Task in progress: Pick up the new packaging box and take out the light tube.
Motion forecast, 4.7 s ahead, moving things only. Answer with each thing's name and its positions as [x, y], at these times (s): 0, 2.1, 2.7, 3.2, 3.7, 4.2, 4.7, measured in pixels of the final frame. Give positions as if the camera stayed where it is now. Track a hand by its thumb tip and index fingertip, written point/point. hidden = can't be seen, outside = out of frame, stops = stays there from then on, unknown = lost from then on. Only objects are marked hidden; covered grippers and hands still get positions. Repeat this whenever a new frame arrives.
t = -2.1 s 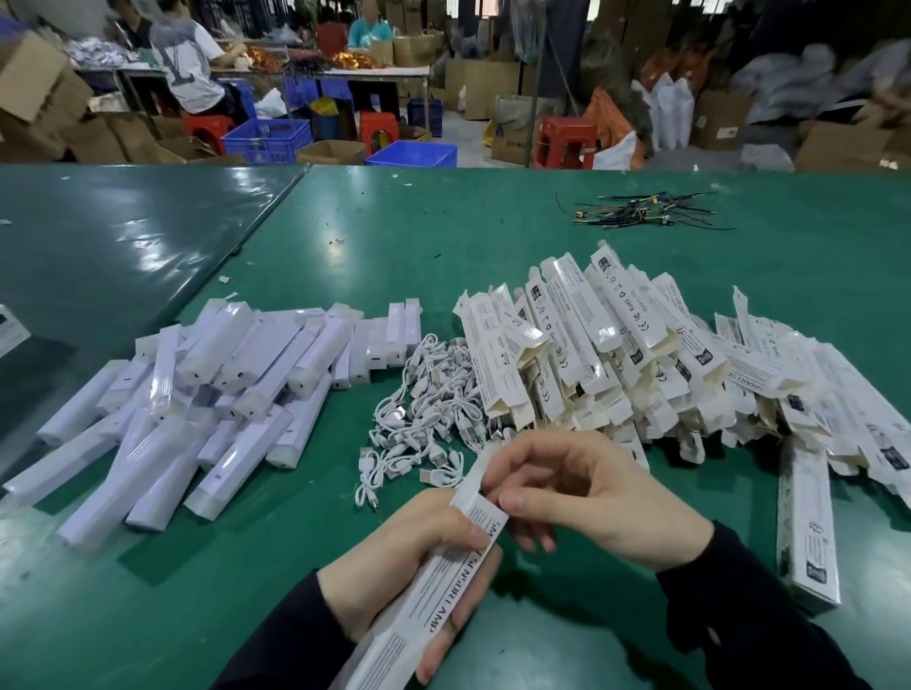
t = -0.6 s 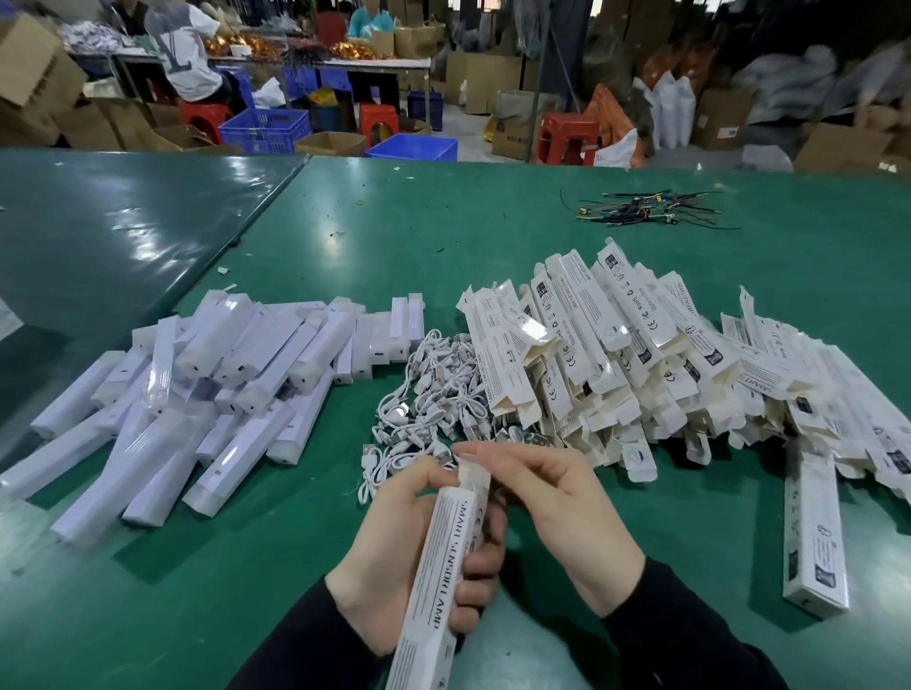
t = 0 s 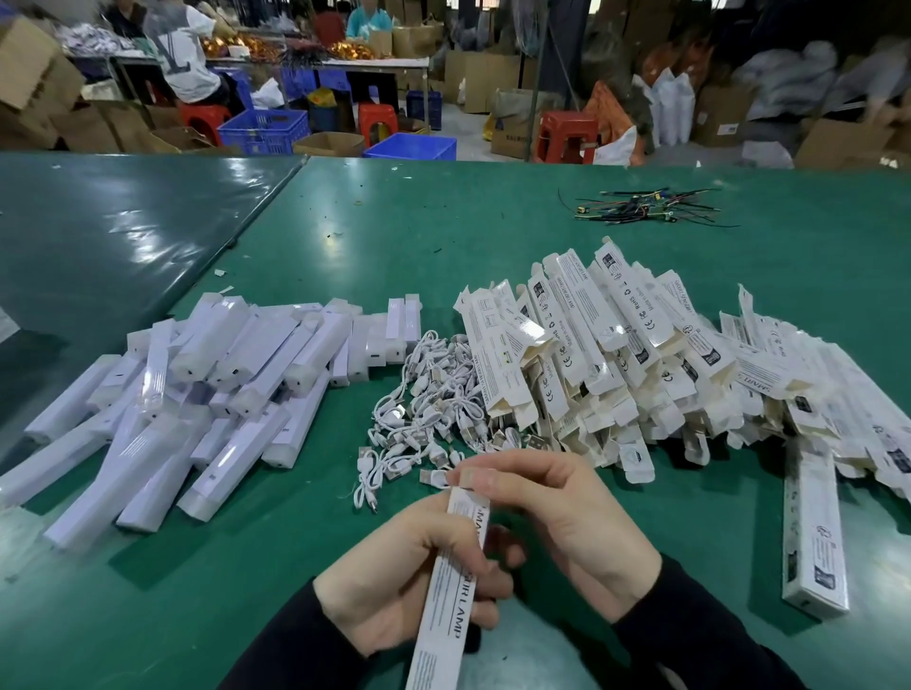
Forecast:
white printed lamp box: [448, 590] [756, 531] [752, 554] stops
white printed lamp box: [498, 353] [498, 353] [489, 352] [394, 395] [404, 462] [390, 477] [433, 566]
left hand: [486, 598]/[532, 517] [293, 452]/[269, 418] [306, 446]/[288, 409] [391, 393]/[374, 377] [409, 434]/[410, 400] [390, 414]/[326, 355] [459, 465]/[459, 424]
right hand: [463, 489]/[454, 477] [724, 570]/[759, 590] [473, 395]/[512, 349] [469, 448]/[471, 412] [414, 500]/[413, 471] [404, 531]/[436, 491] [465, 450]/[454, 428]

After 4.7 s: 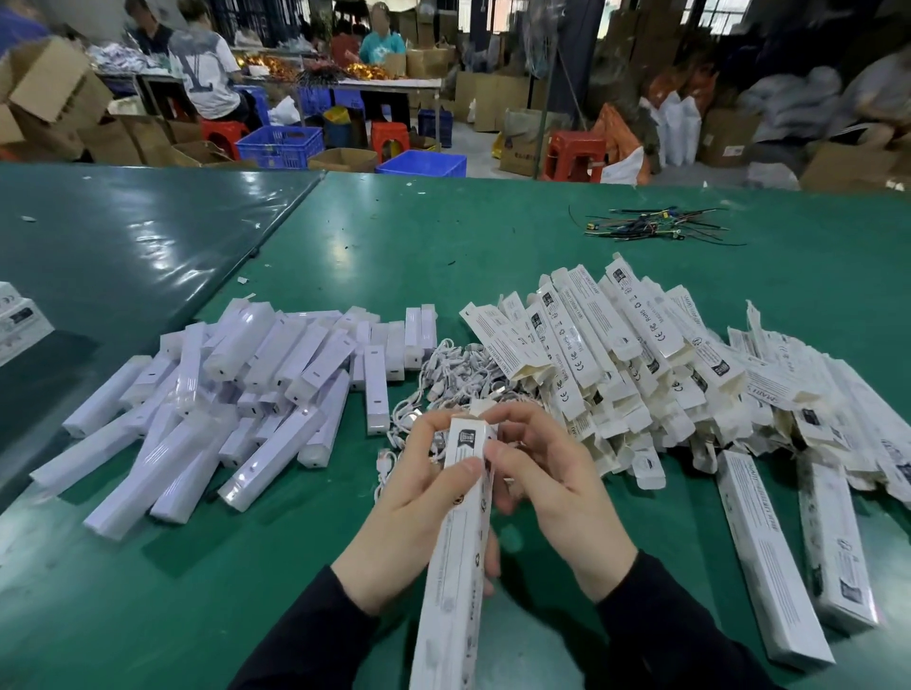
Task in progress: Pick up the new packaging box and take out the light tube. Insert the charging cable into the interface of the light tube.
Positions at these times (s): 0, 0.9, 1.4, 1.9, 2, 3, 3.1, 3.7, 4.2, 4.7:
white printed lamp box: [455, 555] [456, 568] [443, 565] [373, 448] [393, 436] [389, 416] [396, 420] [414, 436] [439, 469] [445, 475]
white light tube: [376, 387] [376, 387] [376, 387] [376, 387] [376, 387] [387, 359] [442, 339] [552, 403] [557, 447] [567, 436]
left hand: [480, 462]/[479, 424] [511, 483]/[501, 447] [499, 476]/[474, 435] [290, 385]/[289, 381] [300, 386]/[293, 386] [387, 451]/[367, 429] [407, 442]/[375, 433] [418, 469]/[408, 451] [461, 487]/[434, 469] [468, 495]/[444, 476]
right hand: [485, 448]/[474, 427] [506, 413]/[470, 427] [486, 439]/[462, 432] [425, 519]/[424, 451] [443, 481]/[447, 434] [416, 390]/[420, 382] [470, 380]/[469, 363] [602, 399]/[565, 399] [585, 399]/[574, 430] [588, 395]/[579, 424]

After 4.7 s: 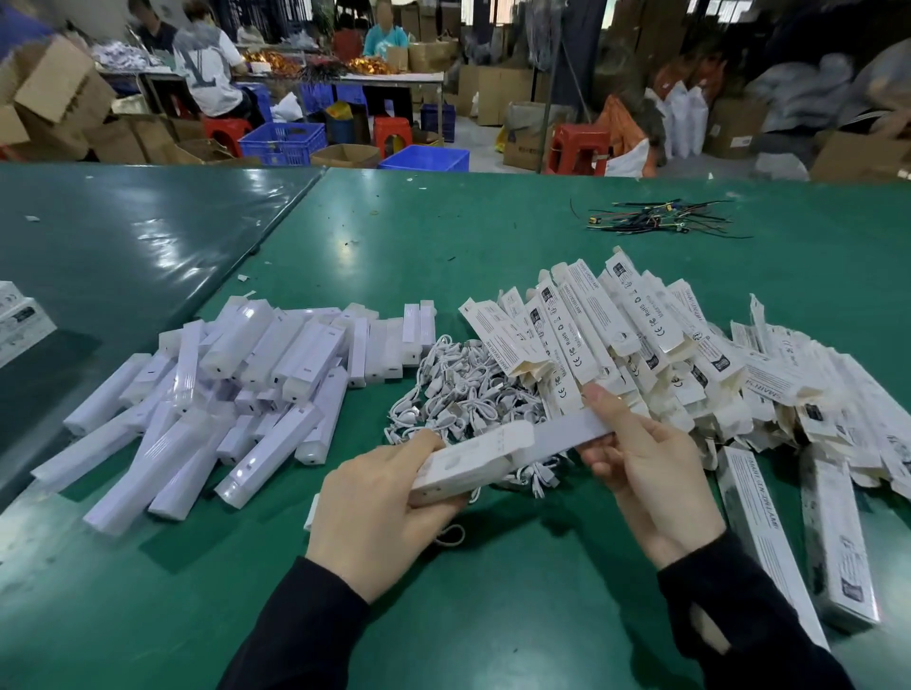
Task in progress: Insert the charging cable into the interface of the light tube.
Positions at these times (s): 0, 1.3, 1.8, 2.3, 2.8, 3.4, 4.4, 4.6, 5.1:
white printed lamp box: [441, 472] [436, 463] [427, 451] [440, 481] [430, 459] [425, 465] [426, 462] [434, 467] [438, 470]
white light tube: [562, 434] [551, 435] [544, 423] [559, 449] hidden hidden hidden hidden hidden
coiled white charging cable: [450, 535] [450, 535] [450, 535] [450, 535] [450, 535] [443, 517] [500, 463] [495, 465] [494, 472]
left hand: [464, 492]/[441, 473] [458, 487]/[444, 460] [458, 457]/[425, 449] [443, 526]/[434, 476] [437, 495]/[415, 458] [419, 481]/[433, 461] [463, 468]/[451, 470] [426, 490]/[433, 476] [421, 489]/[432, 480]
right hand: [585, 391]/[575, 421] [570, 407]/[558, 416] [583, 406]/[567, 412] [522, 433]/[537, 443] [519, 437]/[488, 436] [447, 528]/[456, 520] [502, 467]/[503, 433] [492, 473]/[497, 439] [509, 465]/[510, 428]

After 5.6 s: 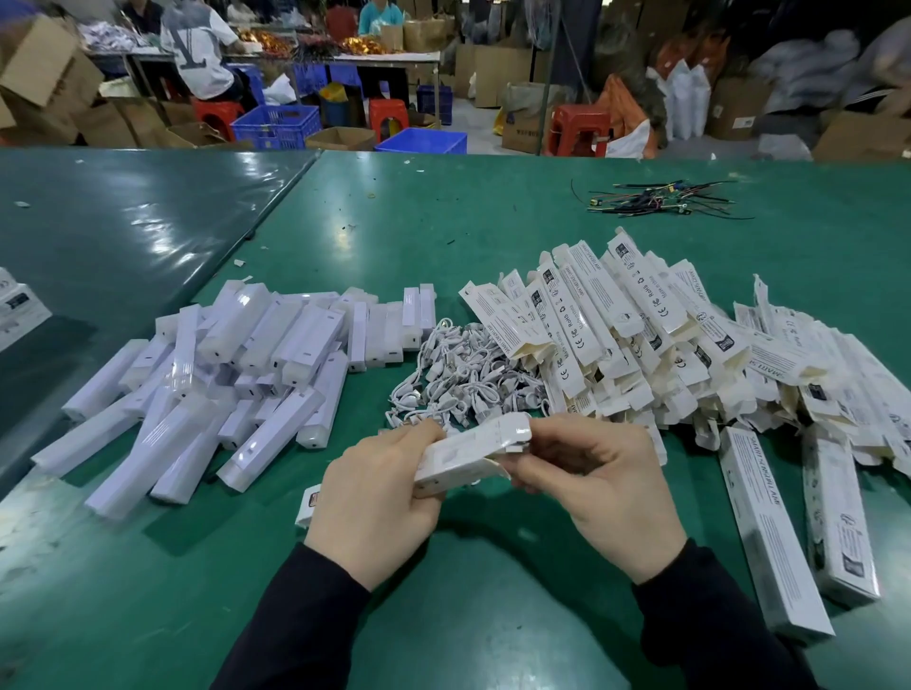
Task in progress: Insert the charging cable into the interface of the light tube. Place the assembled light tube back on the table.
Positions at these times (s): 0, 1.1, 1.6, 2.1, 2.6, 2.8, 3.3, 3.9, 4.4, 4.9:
white printed lamp box: [441, 462] [522, 505] [513, 531] [518, 552] [508, 558] [500, 552] [471, 546] [457, 561] stops
left hand: [427, 485]/[443, 464] [521, 485]/[508, 391] [516, 470]/[510, 407] [519, 504]/[514, 440] [527, 482]/[518, 450] [536, 492]/[552, 469] [510, 467]/[523, 428] [511, 480]/[494, 455] [509, 489]/[497, 464] [529, 494]/[521, 436]
right hand: [495, 460]/[498, 438] [545, 413]/[544, 377] [520, 435]/[506, 409] [515, 421]/[503, 405] [524, 423]/[521, 404] [546, 413]/[542, 383] [541, 417]/[536, 375] [517, 427]/[491, 418] [507, 438]/[485, 439] [515, 434]/[494, 412]

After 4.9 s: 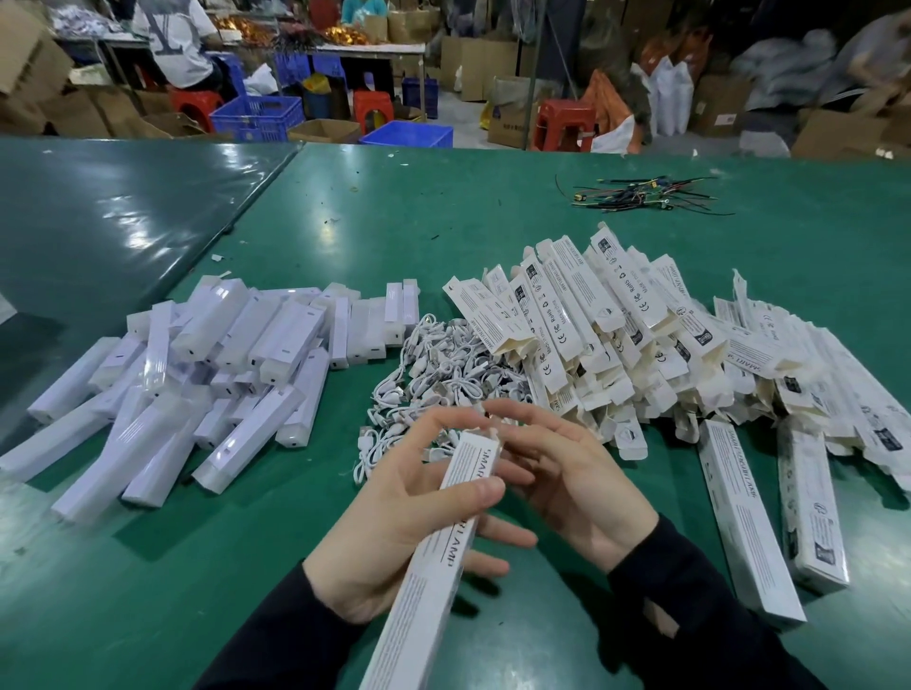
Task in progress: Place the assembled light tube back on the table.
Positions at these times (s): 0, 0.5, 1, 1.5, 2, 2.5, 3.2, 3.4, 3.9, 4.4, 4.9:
white printed lamp box: [749, 522] [749, 522] [749, 522] [749, 522] [749, 522] [749, 522] [793, 473] [806, 473] [825, 505] stops
white printed lamp box: [431, 565] [447, 568] [453, 563] [433, 553] [594, 465] [727, 519] [776, 482] [780, 482] [799, 517] stops
white printed lamp box: [562, 304] [562, 304] [562, 304] [562, 304] [562, 304] [562, 304] [562, 304] [562, 304] [554, 311] [582, 301] [396, 451]
white printed lamp box: [811, 506] [811, 506] [811, 506] [811, 506] [811, 506] [811, 506] [821, 466] [831, 466] [851, 496] stops
left hand: [508, 492]/[500, 433] [519, 499]/[486, 462] [510, 492]/[457, 450] [454, 432]/[460, 415] [370, 389]/[412, 386] [382, 401]/[407, 404] [359, 391]/[379, 396] [294, 386]/[296, 380] [301, 408]/[287, 390] [359, 405]/[364, 408] [418, 421]/[418, 398]
right hand: [496, 431]/[475, 409] [494, 437]/[468, 426] [494, 441]/[468, 436] [496, 423]/[476, 399] [552, 519]/[590, 434] [762, 597]/[767, 517] [766, 524]/[832, 492] [745, 522]/[840, 476] [544, 366]/[579, 341] [603, 333]/[600, 343] [406, 530]/[433, 544]

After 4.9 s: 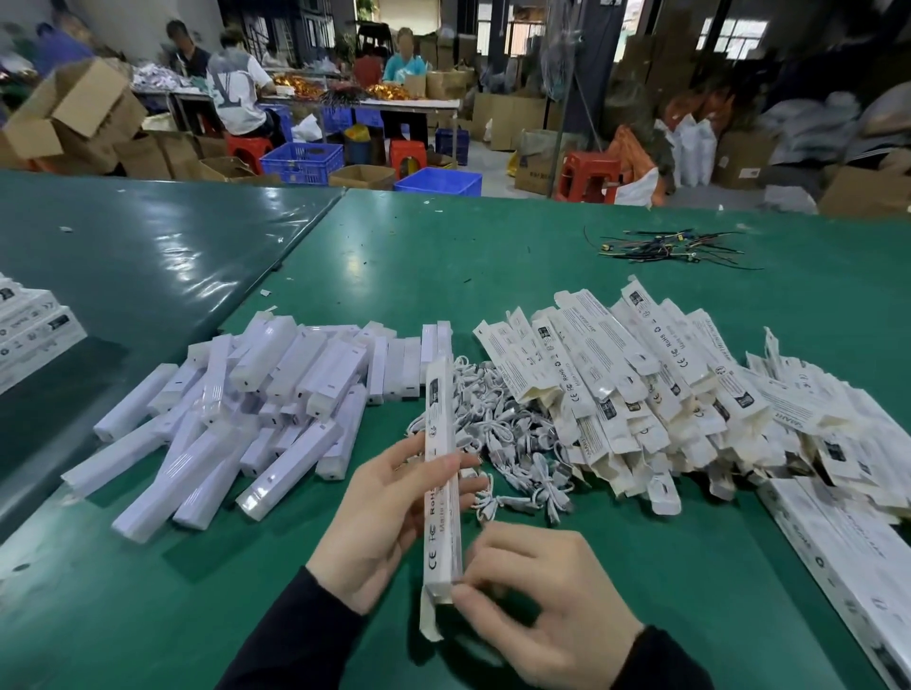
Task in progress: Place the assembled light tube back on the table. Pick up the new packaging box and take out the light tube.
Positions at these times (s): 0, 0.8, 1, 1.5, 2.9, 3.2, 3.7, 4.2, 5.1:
white printed lamp box: [441, 491] [517, 565] [514, 560] [546, 552] [547, 586] [562, 595] [537, 604] [532, 603] [517, 610]
left hand: [458, 462]/[454, 438] [525, 533]/[502, 487] [526, 527]/[500, 458] [527, 521]/[490, 427] [529, 516]/[533, 472] [534, 515]/[532, 490] [536, 526]/[536, 501] [526, 529]/[509, 500] [530, 539]/[516, 500]
right hand: [445, 570]/[469, 587] [538, 468]/[508, 452] [525, 469]/[512, 439] [536, 465]/[508, 437] [522, 481]/[516, 430] [528, 472]/[493, 460] [528, 472]/[501, 467] [520, 491]/[501, 484] [513, 503]/[495, 504]

